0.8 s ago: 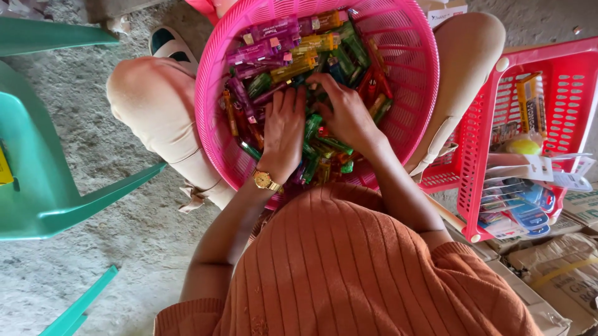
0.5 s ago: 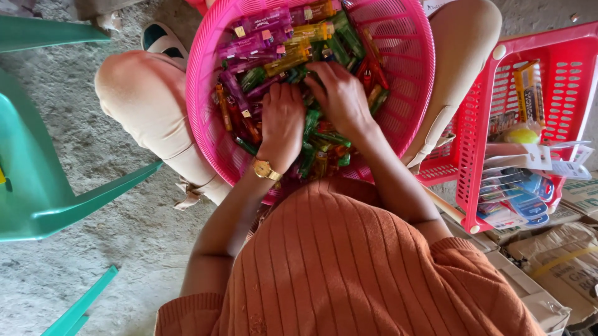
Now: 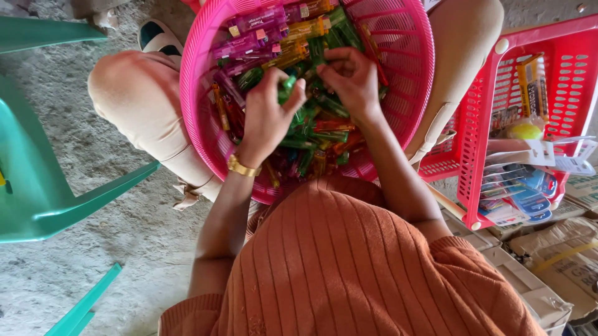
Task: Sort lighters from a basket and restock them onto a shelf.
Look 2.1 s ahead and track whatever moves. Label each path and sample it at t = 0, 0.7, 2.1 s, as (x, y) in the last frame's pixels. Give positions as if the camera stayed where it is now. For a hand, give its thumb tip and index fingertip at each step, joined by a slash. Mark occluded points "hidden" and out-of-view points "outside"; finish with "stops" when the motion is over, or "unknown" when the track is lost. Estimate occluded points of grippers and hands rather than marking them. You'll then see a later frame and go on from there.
green lighter: (318, 54) (297, 113) hidden
left hand: (305, 88)/(287, 90) (288, 73)/(305, 76) unknown
right hand: (321, 68)/(327, 55) (301, 130)/(298, 99) unknown

